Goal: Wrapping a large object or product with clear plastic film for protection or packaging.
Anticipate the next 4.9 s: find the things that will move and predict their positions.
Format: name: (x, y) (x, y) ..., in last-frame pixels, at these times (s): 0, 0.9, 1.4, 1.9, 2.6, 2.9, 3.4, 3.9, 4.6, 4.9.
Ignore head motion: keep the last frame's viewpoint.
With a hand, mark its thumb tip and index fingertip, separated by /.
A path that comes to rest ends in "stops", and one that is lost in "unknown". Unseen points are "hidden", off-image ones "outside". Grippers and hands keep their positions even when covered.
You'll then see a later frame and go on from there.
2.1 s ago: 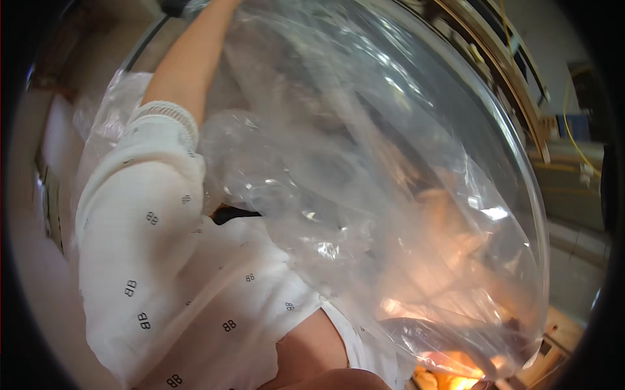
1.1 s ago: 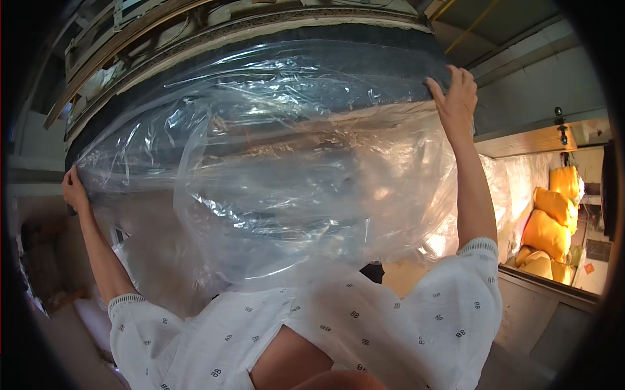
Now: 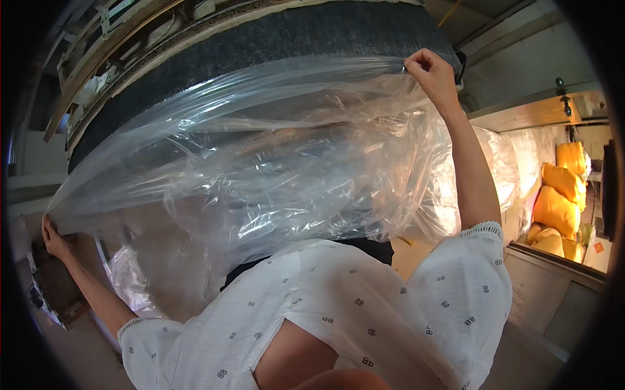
large clear plastic film: (273, 161) (244, 139) (246, 125) (252, 120) (285, 134) (323, 148) (350, 156) (314, 140) (226, 149) (215, 166)
left hand: (46, 220)/(45, 217) (71, 154)/(72, 152) (72, 134)/(72, 137) (65, 146)/(69, 148) (246, 23)/(238, 3) (301, 39)/(297, 38) (80, 168)/(80, 172) (80, 240)/(82, 242) (89, 133)/(89, 134) (88, 135)/(90, 139)
right hand: (409, 62)/(411, 61) outside outside outside (405, 41)/(414, 43) (449, 141)/(457, 144) (527, 114)/(525, 106) (425, 36)/(426, 31) outside (102, 133)/(112, 113)

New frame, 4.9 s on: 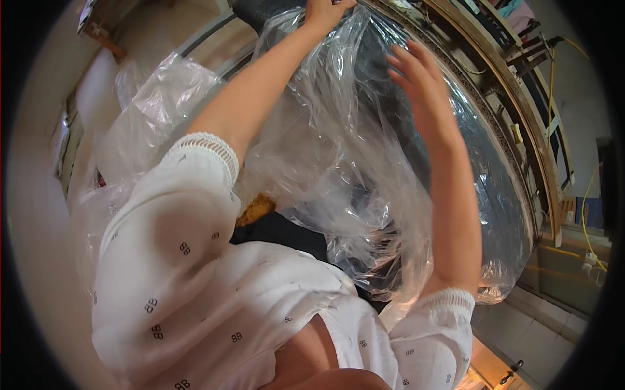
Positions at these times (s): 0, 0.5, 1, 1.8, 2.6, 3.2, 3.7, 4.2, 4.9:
large clear plastic film: (366, 161) (429, 202) (429, 228) (423, 212) (416, 202) (420, 182) (409, 174) (410, 166) (351, 148)
left hand: (355, 3)/(347, 5) (353, 0)/(348, 0) outside outside outside outside outside outside outside
right hand: (411, 54)/(411, 48) (512, 383)/(522, 367) (495, 326)/(497, 319) (520, 255)/(517, 257) (512, 242)/(512, 242) (550, 242)/(549, 241) (534, 228)/(532, 230) (535, 233)/(533, 241) (526, 235)/(519, 231)

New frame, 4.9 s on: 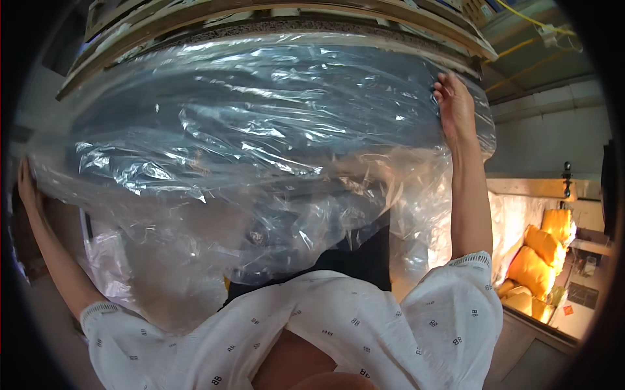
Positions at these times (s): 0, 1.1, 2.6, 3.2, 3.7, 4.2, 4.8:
large clear plastic film: (264, 151) (354, 193) (337, 194) (334, 160) (266, 177) (266, 156) (254, 157)
left hand: (36, 171)/(37, 168) (415, 127)/(410, 102) (109, 94)/(107, 89) (67, 161)/(64, 162) (66, 140)/(65, 142) (69, 120)/(71, 120) (79, 116)/(79, 117)
right hand: (462, 72)/(452, 75) (426, 148)/(418, 128) (473, 233)/(473, 231) (486, 106)/(492, 96) (476, 64)/(483, 65) (244, 245)/(236, 218) (354, 216)/(345, 171)

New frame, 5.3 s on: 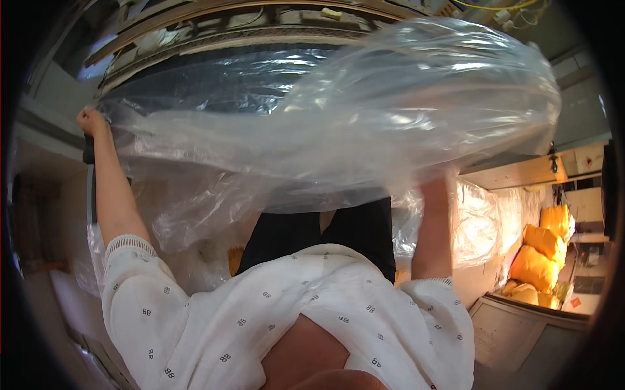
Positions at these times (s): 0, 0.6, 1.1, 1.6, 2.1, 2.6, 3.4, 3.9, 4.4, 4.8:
large clear plastic film: (332, 127) (359, 138) (320, 144) (315, 151) (302, 164) (270, 141) (282, 132) (287, 127) (288, 159) (342, 158)
left hand: (90, 105)/(89, 106) (96, 101)/(95, 103) (84, 127)/(81, 128) (81, 130)/(77, 132) (44, 158)/(46, 156) (77, 119)/(80, 120) (107, 83)/(107, 87) (87, 97)/(92, 98) (74, 125)/(70, 132) (253, 73)/(247, 66)
right hand: (450, 158)/(462, 158) (556, 126)/(565, 128) (448, 96)/(460, 88) (452, 101)/(451, 104) (432, 109)/(433, 107) (472, 48)/(470, 46) (446, 56)/(454, 60) (454, 53)/(451, 60) (487, 152)/(483, 157) (411, 192)/(427, 185)

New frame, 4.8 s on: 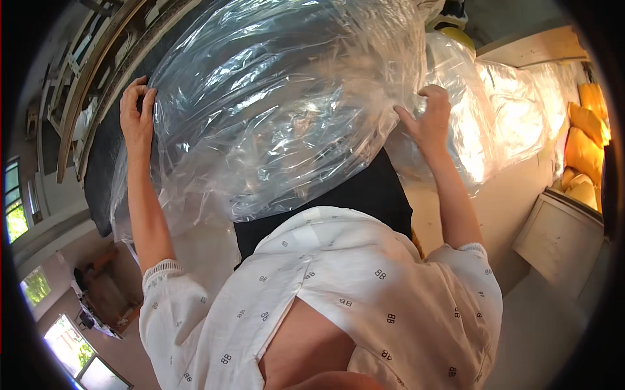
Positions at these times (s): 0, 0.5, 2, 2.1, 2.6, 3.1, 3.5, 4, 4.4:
large clear plastic film: (283, 112) (298, 93) (234, 102) (197, 122) (193, 143) (196, 136) (190, 140) (244, 101) (248, 95)
left hand: (151, 92)/(144, 90) (131, 97)/(131, 101) (172, 80)/(170, 69) (264, 62)/(249, 40) (302, 58)/(296, 21) (303, 55)/(319, 11) (246, 20)/(246, 20) outside outside
right hand: (406, 106)/(423, 91) (435, 66)/(431, 60) outside (338, 4)/(318, 7) (346, 8)/outside (364, 12)/outside outside outside outside

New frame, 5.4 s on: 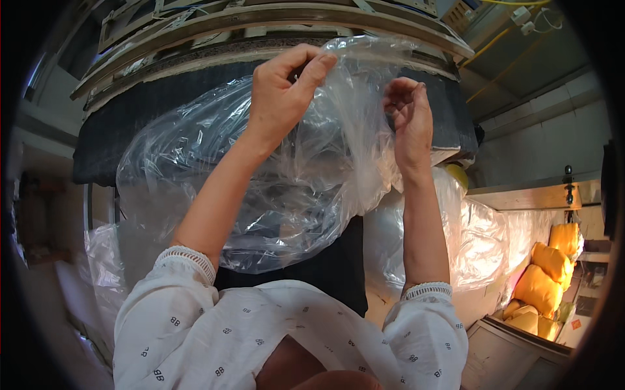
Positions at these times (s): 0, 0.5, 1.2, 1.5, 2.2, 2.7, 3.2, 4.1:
large clear plastic film: (278, 166) (295, 174) (281, 171) (292, 160) (268, 185) (256, 151) (259, 145) (241, 159)
left hand: (332, 62)/(330, 68) (320, 118)/(325, 102) (184, 118)/(179, 117) (164, 131)/(160, 132) (116, 199)/(118, 196) (134, 77)/(136, 77) (140, 70)/(135, 78) (93, 149)/(96, 152)
right hand: (422, 85)/(401, 85) (479, 137)/(472, 137) (461, 92)/(458, 93) (428, 82)/(432, 81) (403, 62)/(402, 62) (391, 45)/(393, 49) (390, 44)/(408, 48) (384, 98)/(379, 99)

